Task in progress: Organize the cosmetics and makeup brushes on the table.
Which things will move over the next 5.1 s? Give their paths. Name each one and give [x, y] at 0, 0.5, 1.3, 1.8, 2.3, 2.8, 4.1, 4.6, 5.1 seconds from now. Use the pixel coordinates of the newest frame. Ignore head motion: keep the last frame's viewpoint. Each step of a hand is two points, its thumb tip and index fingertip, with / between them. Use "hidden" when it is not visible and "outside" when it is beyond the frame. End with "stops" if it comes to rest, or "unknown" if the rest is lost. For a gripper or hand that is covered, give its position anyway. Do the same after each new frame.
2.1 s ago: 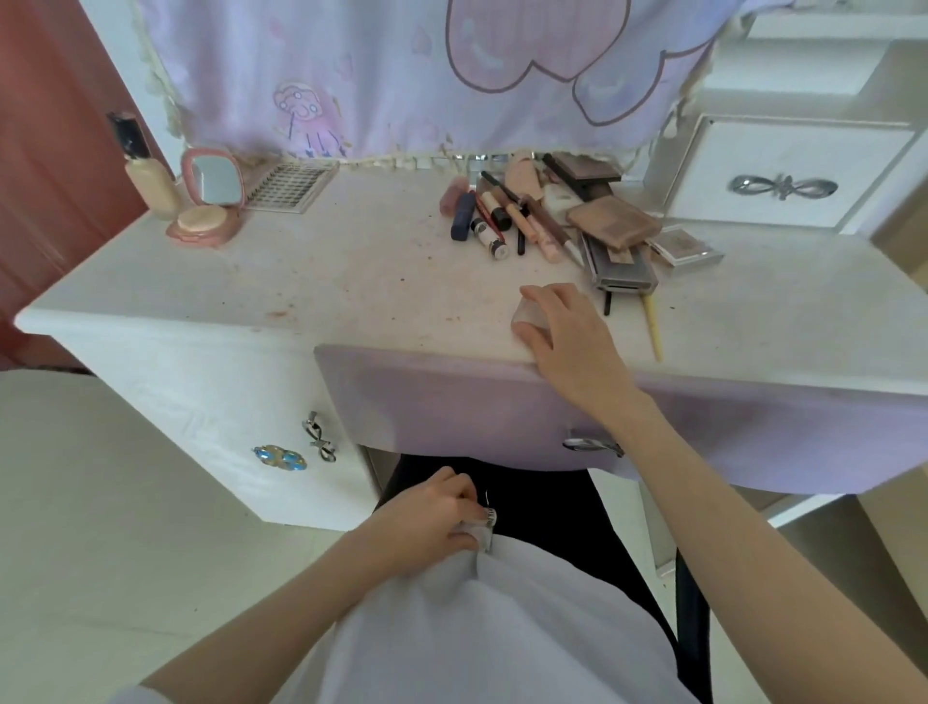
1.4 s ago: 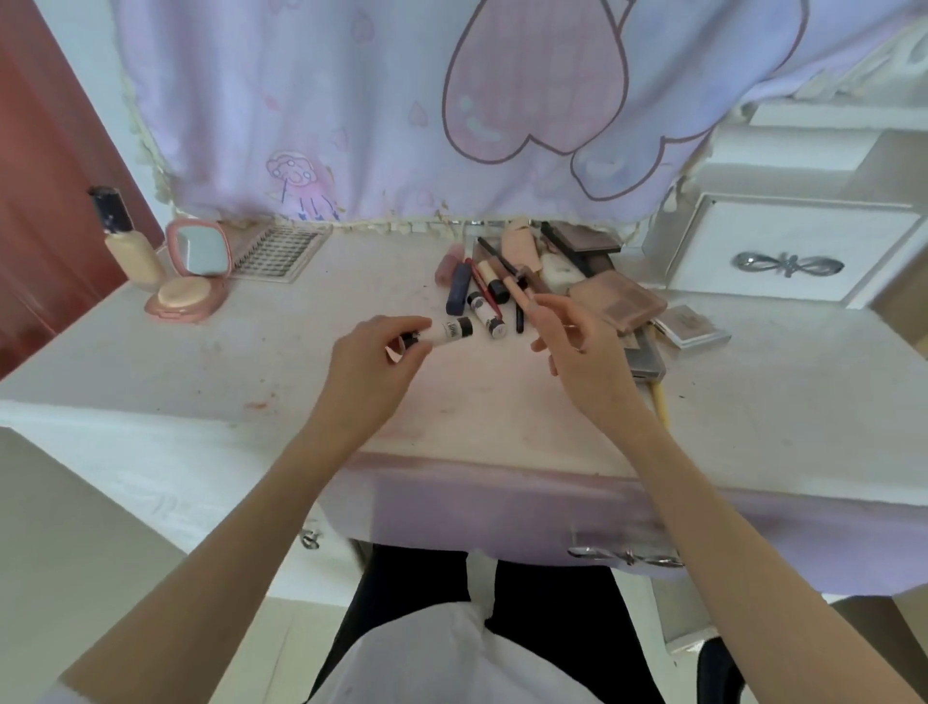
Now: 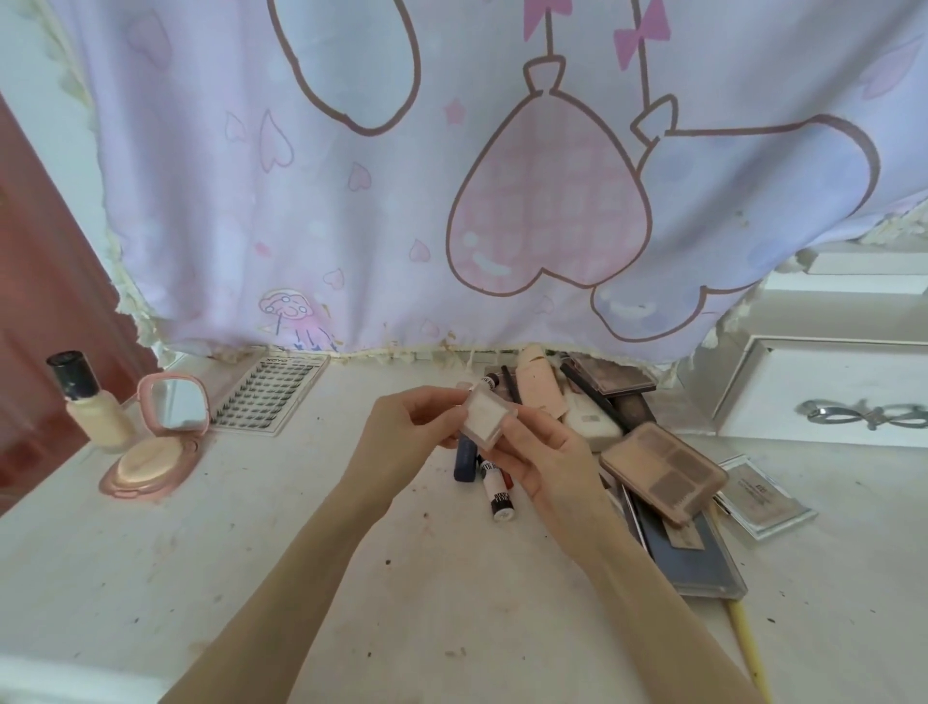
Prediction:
small clear square highlighter compact: [484, 414] [465, 432] [455, 440] [326, 482] [222, 467] [221, 460] stops
peach cosmetic tube: [539, 385] [539, 385] [539, 385] [539, 385] [539, 385] [539, 385] [525, 363] [533, 355] [514, 336]
cream tube cap: [532, 353] [532, 353] [532, 353] [532, 353] [532, 353] [532, 353] hidden [527, 348] [492, 319]
left hand: [460, 410]/[474, 395] [466, 447]/[472, 397] [454, 437]/[463, 428] [273, 449]/[289, 450] [212, 410]/[231, 408] [215, 390]/[235, 375] [392, 450]/[407, 415] [391, 448]/[407, 416] [396, 442]/[406, 416]
right hand: [500, 420]/[485, 408] [492, 413]/[456, 418] [441, 464]/[447, 416] [311, 523]/[327, 459] [192, 527]/[238, 459] [195, 521]/[229, 453] [520, 379]/[549, 347] [549, 351]/[556, 330] [511, 342]/[517, 331]

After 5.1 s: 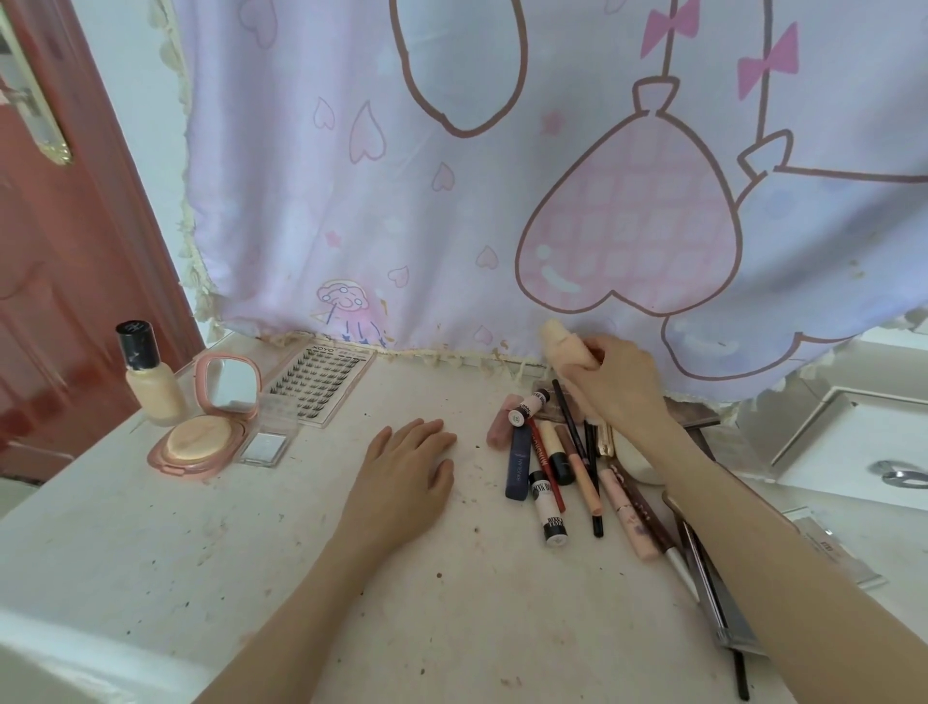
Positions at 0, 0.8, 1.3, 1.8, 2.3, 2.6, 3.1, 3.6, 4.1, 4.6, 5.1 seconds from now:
peach cosmetic tube: [576, 356] [450, 437] [460, 480] [464, 473] [471, 469] [432, 477] [305, 480] [374, 382] [368, 377] [376, 377] [376, 377]
cream tube cap: [554, 335] [388, 448] [425, 492] [399, 477] [408, 475] [349, 491] [85, 510] [99, 470] [130, 447] [357, 437] [408, 383]
left hand: [446, 449]/[455, 424] [398, 441]/[402, 434] [434, 499]/[437, 476] [421, 473]/[405, 439] [421, 481]/[408, 470] [357, 485]/[357, 485] [80, 482]/[54, 491] [99, 459]/[85, 449] [136, 449]/[118, 422] [366, 444]/[344, 423] [427, 394]/[409, 381]
right hand: [572, 361]/[578, 350] [470, 414]/[451, 424] [451, 440]/[440, 452] [440, 446]/[433, 463] [451, 446]/[444, 463] [428, 453]/[409, 465] [318, 473]/[318, 482] [375, 366]/[397, 375] [385, 382]/[401, 361] [438, 379]/[437, 370] [584, 393]/[565, 386]

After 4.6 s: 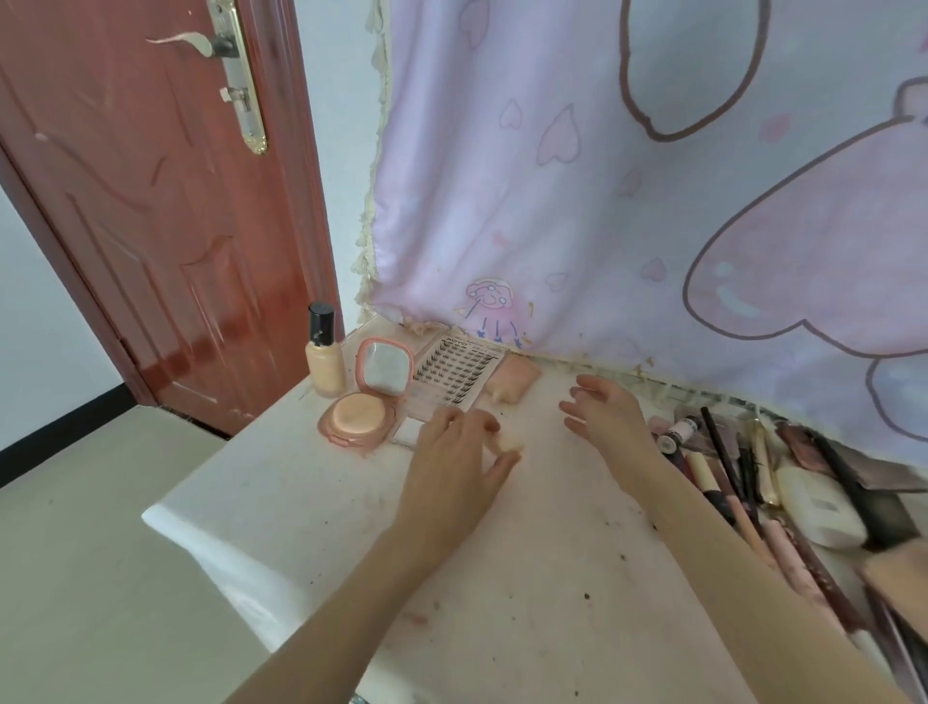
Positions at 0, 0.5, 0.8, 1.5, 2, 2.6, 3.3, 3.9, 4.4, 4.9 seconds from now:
cream tube cap: [506, 440] [546, 391] [565, 368] stops
small four-color eyeshadow palette: [722, 440] [722, 440] [708, 433] [727, 407] [766, 389] [596, 468] [608, 478] [576, 490] [526, 503] [461, 468]
left hand: [513, 448]/[492, 424] [557, 402]/[540, 386] [587, 407]/[583, 389] [591, 422]/[592, 399] [590, 437]/[603, 417] [618, 486]/[608, 455] [622, 499]/[629, 477] [561, 493]/[595, 495] [513, 443]/[531, 451] [472, 391]/[482, 400]
right hand: [578, 391]/[573, 380] [754, 432]/[728, 420] [715, 424]/[701, 405] [716, 419]/[728, 374] [747, 394]/[773, 359] [596, 449]/[589, 439] [594, 475]/[587, 447] [563, 500]/[562, 464] [519, 521]/[549, 444] [481, 485]/[501, 427]

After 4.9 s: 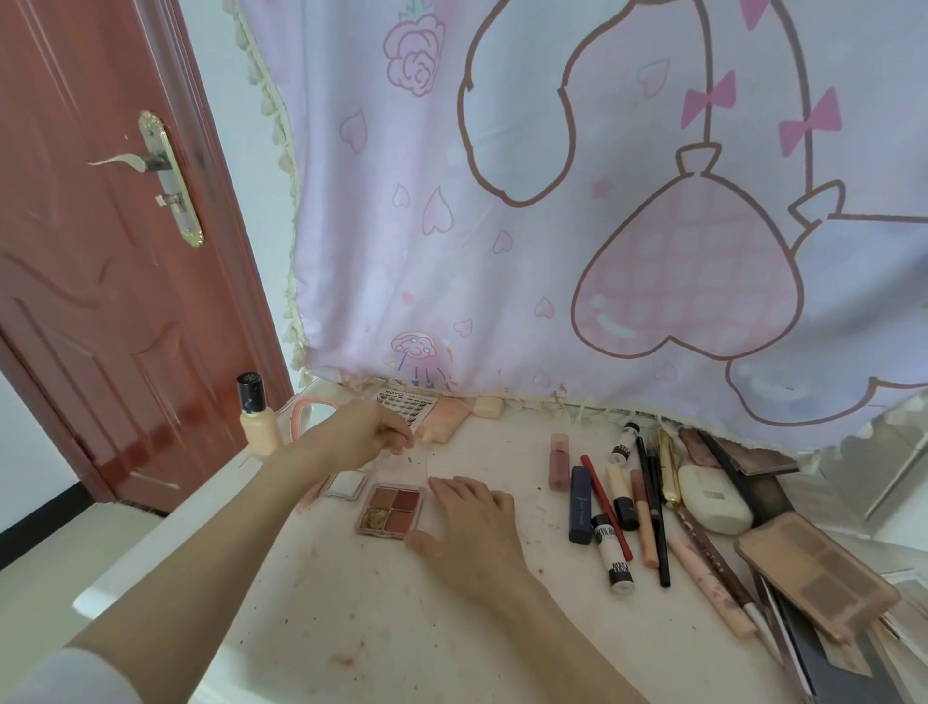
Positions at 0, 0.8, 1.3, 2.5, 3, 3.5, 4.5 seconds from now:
pink contour palette with translucent lid: [815, 573] [815, 573] [816, 573] [639, 522] [652, 532] [549, 586] [207, 550]
left hand: [398, 435]/[410, 442] [433, 479]/[436, 454] [608, 557]/[590, 478] [611, 538]/[592, 509] [627, 553]/[632, 495] [455, 449]/[482, 471] [216, 429]/[222, 424]
right hand: [409, 522]/[428, 466] [454, 514]/[459, 476] [749, 570]/[792, 510] [664, 493]/[601, 491] [656, 502]/[607, 489] [566, 541]/[515, 534] [437, 554]/[441, 493]

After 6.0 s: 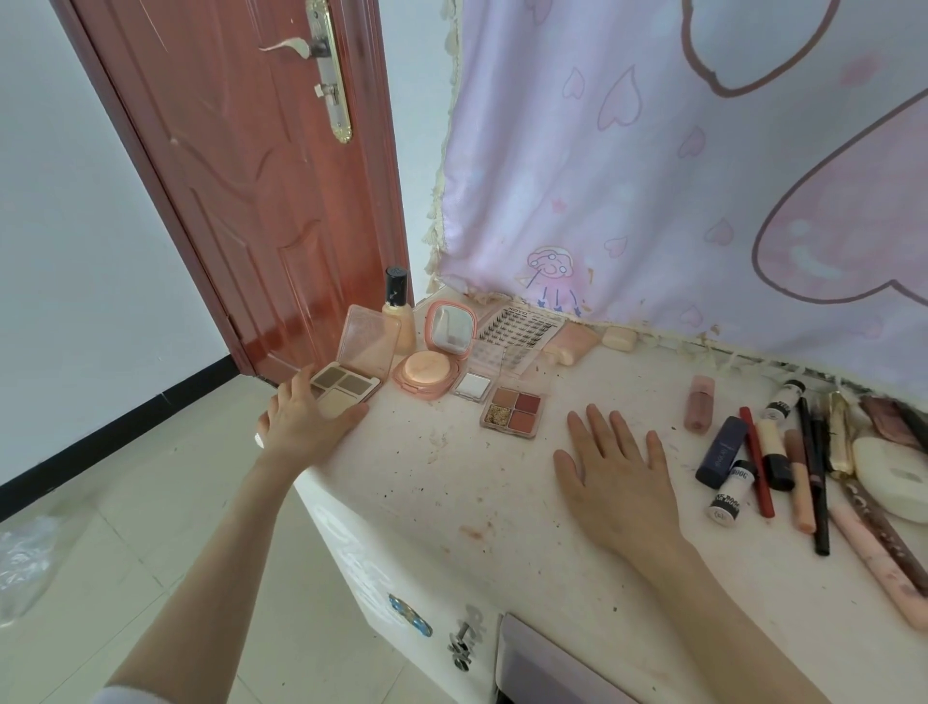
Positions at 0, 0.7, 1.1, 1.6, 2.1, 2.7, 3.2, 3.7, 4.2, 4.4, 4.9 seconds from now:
rectangular mirrored powder compact: outside outside outside outside outside [704, 481] [727, 453] [719, 466] [498, 453] [450, 445] [414, 433]
left hand: [365, 402]/[311, 362] [364, 412]/[310, 365] [491, 441]/[472, 376] [730, 514]/[697, 437] [725, 491]/[694, 429] [687, 502]/[711, 454] [724, 495]/[754, 426] [684, 442]/[732, 405] [503, 384]/[543, 373] [441, 375]/[476, 370] [418, 369]/[452, 365]
right hand: [565, 444]/[577, 400] [565, 444]/[576, 400] [582, 455]/[579, 418] outside outside [793, 416]/[699, 391] [790, 426]/[707, 400] [802, 427]/[679, 408] [555, 448]/[521, 432] [495, 458]/[475, 427] [454, 465]/[464, 426]

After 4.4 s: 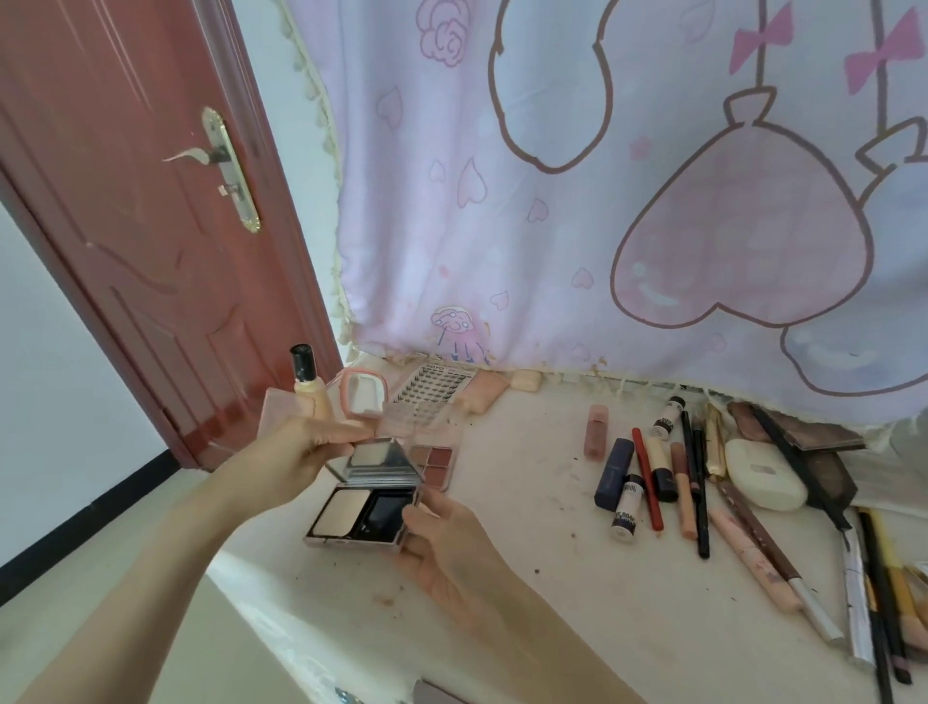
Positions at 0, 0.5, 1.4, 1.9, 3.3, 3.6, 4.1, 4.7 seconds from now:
rectangular mirrored powder compact: [362, 512] [332, 505] [340, 504] [319, 499] stops
square silver compact: outside outside outside outside [890, 532] [634, 521] [596, 519] [578, 526]
left hand: [343, 444]/[379, 434] [328, 441]/[363, 431] [339, 456]/[356, 427] [434, 475]/[446, 451] [586, 496]/[589, 450] [648, 556]/[637, 450] [610, 585]/[599, 458] [592, 604]/[614, 470]
right hand: [401, 518]/[380, 490] [364, 532]/[378, 491] [344, 561]/[374, 480] [450, 592]/[441, 508] [881, 482]/[864, 485] [655, 452]/[596, 455] [606, 495]/[570, 502] [587, 493]/[542, 502]

